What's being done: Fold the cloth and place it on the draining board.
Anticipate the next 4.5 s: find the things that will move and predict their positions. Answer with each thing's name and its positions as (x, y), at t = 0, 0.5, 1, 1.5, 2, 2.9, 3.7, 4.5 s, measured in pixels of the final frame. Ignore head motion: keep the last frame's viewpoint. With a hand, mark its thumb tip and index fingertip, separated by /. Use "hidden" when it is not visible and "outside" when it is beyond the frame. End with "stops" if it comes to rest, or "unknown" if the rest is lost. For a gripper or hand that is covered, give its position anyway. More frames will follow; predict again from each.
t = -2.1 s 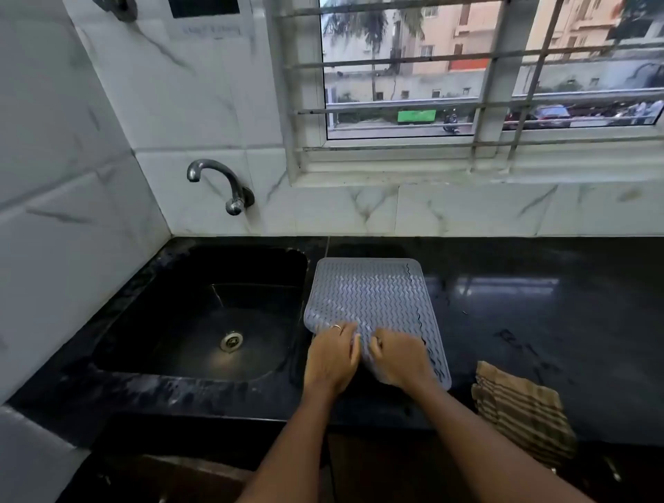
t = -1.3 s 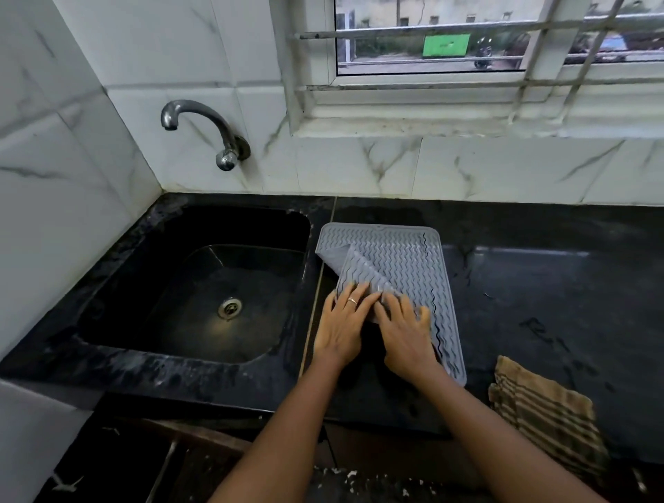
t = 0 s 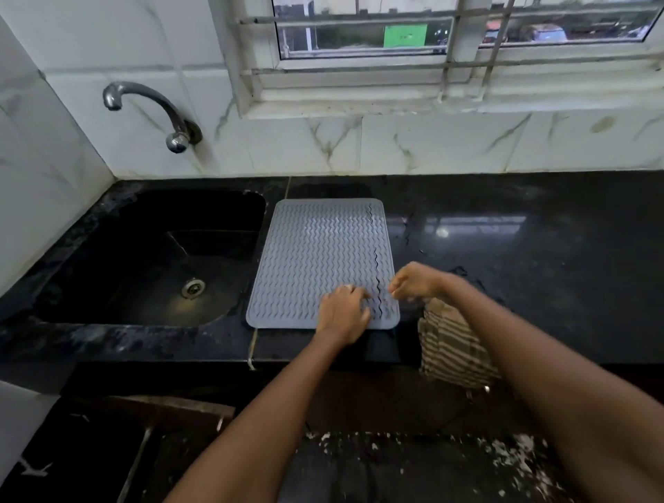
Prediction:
brown checked cloth: (454, 344) (466, 346) (466, 351) (382, 312) (334, 291) (327, 287) (333, 289) (334, 256)
left hand: (369, 303)/(367, 292) (443, 326)/(429, 303) (446, 335)/(426, 328) (363, 284)/(359, 285) (320, 309)/(313, 310) (308, 261)/(300, 265) (333, 274)/(315, 266) (317, 255)/(305, 230)
right hand: (394, 298)/(390, 299) (468, 323)/(465, 315) (467, 342)/(461, 328) (383, 284)/(381, 281) (359, 306)/(354, 302) (322, 318)/(319, 318) (337, 265)/(342, 262) (356, 232)/(350, 216)

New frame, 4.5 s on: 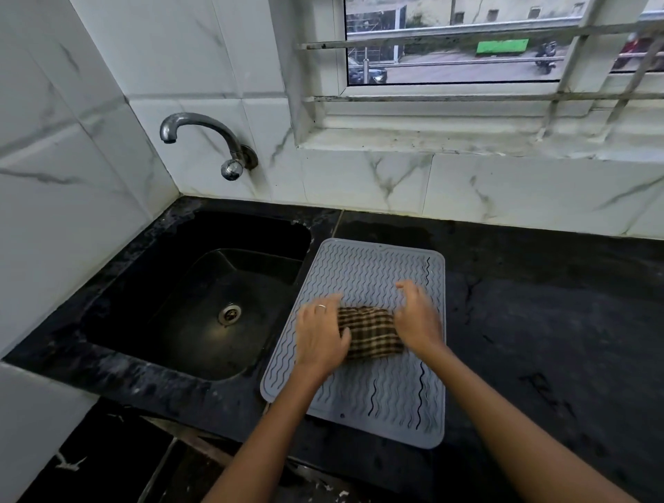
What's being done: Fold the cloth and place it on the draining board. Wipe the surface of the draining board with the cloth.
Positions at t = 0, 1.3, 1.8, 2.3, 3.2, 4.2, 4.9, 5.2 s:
brown checked cloth: (369, 332) (404, 233) (405, 255) (453, 259) (449, 266) (432, 265) (424, 260) (420, 284)
left hand: (349, 324)/(341, 291) (378, 261)/(379, 245) (378, 264)/(369, 244) (377, 263)/(370, 242) (389, 265)/(389, 243) (399, 267)/(405, 249) (397, 273)/(398, 254) (392, 278)/(393, 257)
right hand: (402, 303)/(398, 280) (405, 239)/(412, 213) (391, 253)/(382, 243) (450, 260)/(431, 251) (443, 259)/(433, 250) (425, 260)/(425, 244) (420, 257)/(419, 245) (409, 283)/(409, 280)

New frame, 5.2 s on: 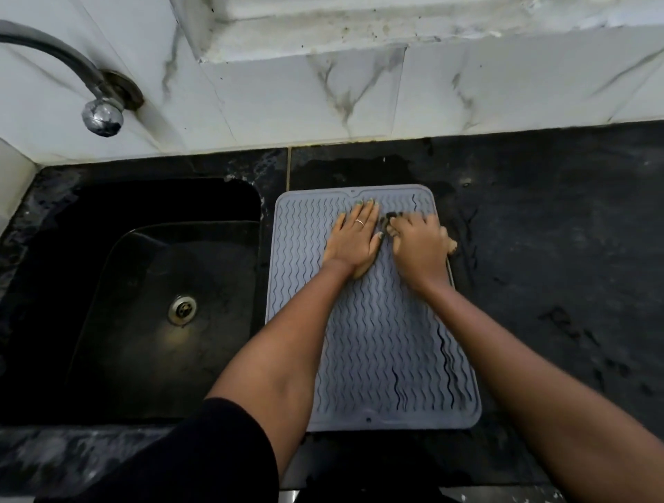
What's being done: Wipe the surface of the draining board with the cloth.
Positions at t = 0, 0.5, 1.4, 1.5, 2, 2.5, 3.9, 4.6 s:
brown checked cloth: (415, 233) (406, 216) (434, 346) (436, 356) (435, 355) (433, 343) (402, 225) (382, 192)
left hand: (378, 231)/(373, 203) (372, 249)/(363, 218) (372, 303)/(364, 268) (372, 311)/(364, 275) (369, 360)/(359, 320) (372, 389)/(360, 346) (356, 238)/(353, 220) (352, 219)/(350, 190)
right hand: (402, 235)/(400, 230) (397, 222)/(393, 210) (427, 351)/(422, 346) (431, 352)/(420, 351) (424, 358)/(420, 346) (421, 349)/(415, 332) (394, 217)/(391, 208) (373, 190)/(371, 178)

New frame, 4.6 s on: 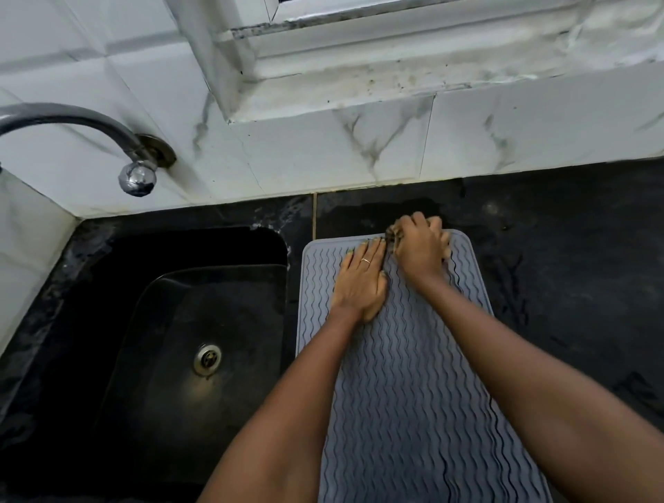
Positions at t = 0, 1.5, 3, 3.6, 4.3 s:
brown checked cloth: (413, 239) (420, 262) (443, 424) outside outside
left hand: (382, 269)/(379, 237) (382, 284)/(374, 253) (387, 388)/(377, 347) (392, 433)/(379, 386) (371, 406)/(378, 392)
right hand: (404, 236)/(401, 224) (403, 261)/(404, 251) (428, 441)/(417, 429) outside outside

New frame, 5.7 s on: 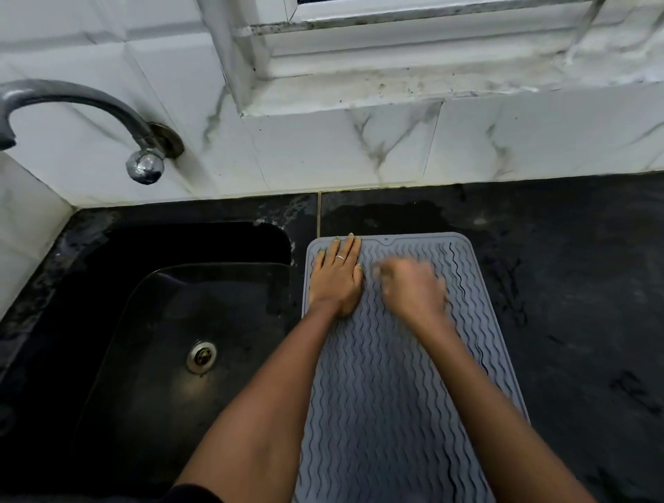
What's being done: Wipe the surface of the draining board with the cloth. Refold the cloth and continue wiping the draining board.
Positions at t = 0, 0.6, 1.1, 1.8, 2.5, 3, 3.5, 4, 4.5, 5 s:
brown checked cloth: (403, 278) (402, 296) (401, 342) (416, 392) (423, 419) (443, 501) (424, 428) (407, 411) (398, 387) (399, 396)
left hand: (358, 261)/(354, 235) (358, 263)/(353, 236) (359, 291)/(352, 262) (362, 348)/(355, 312) (366, 404)/(357, 361) (368, 427)/(357, 382) (359, 396)/(375, 398) (384, 359)/(384, 387) (368, 332)/(406, 324) (395, 340)/(397, 345)
right hand: (385, 278)/(378, 263) (382, 286)/(378, 280) (385, 346)/(383, 336) (390, 387)/(394, 391) (401, 416)/(382, 408) outside/(408, 496) (442, 431)/(399, 399) (422, 411)/(421, 394) (420, 393)/(407, 354) (406, 390)/(400, 360)

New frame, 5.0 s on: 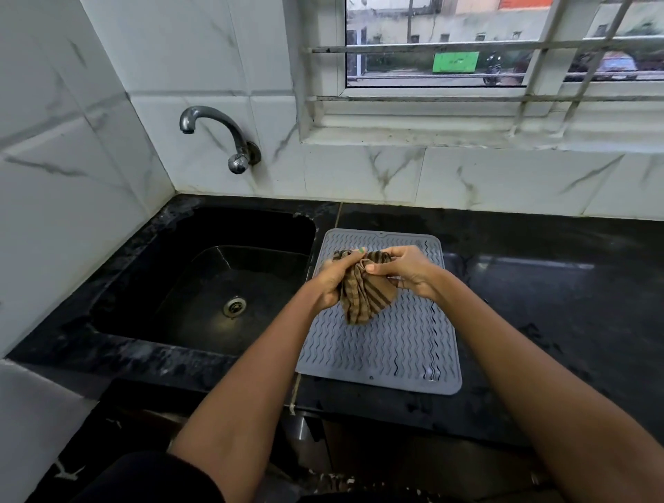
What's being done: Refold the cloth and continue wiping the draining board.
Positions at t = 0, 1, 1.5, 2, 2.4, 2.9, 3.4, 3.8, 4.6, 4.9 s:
brown checked cloth: (365, 284) (382, 278) (379, 273) (384, 273) (375, 280) (368, 292) (365, 216) (368, 240) (363, 239) (379, 236)
left hand: (367, 251)/(369, 261) (379, 284)/(381, 281) (365, 255)/(376, 260) (357, 266)/(356, 274) (383, 278)/(378, 271) (354, 233)/(379, 284) (334, 237)/(339, 236) (341, 244)/(340, 230) (338, 245)/(344, 230) (352, 242)/(342, 231)
right hand: (367, 269)/(368, 262) (379, 214)/(372, 219) (408, 249)/(400, 283) (394, 258)/(405, 241) (379, 242)/(382, 234) (356, 279)/(358, 263) (360, 223)/(371, 204) (348, 241)/(358, 223) (352, 246)/(349, 230) (384, 240)/(387, 227)

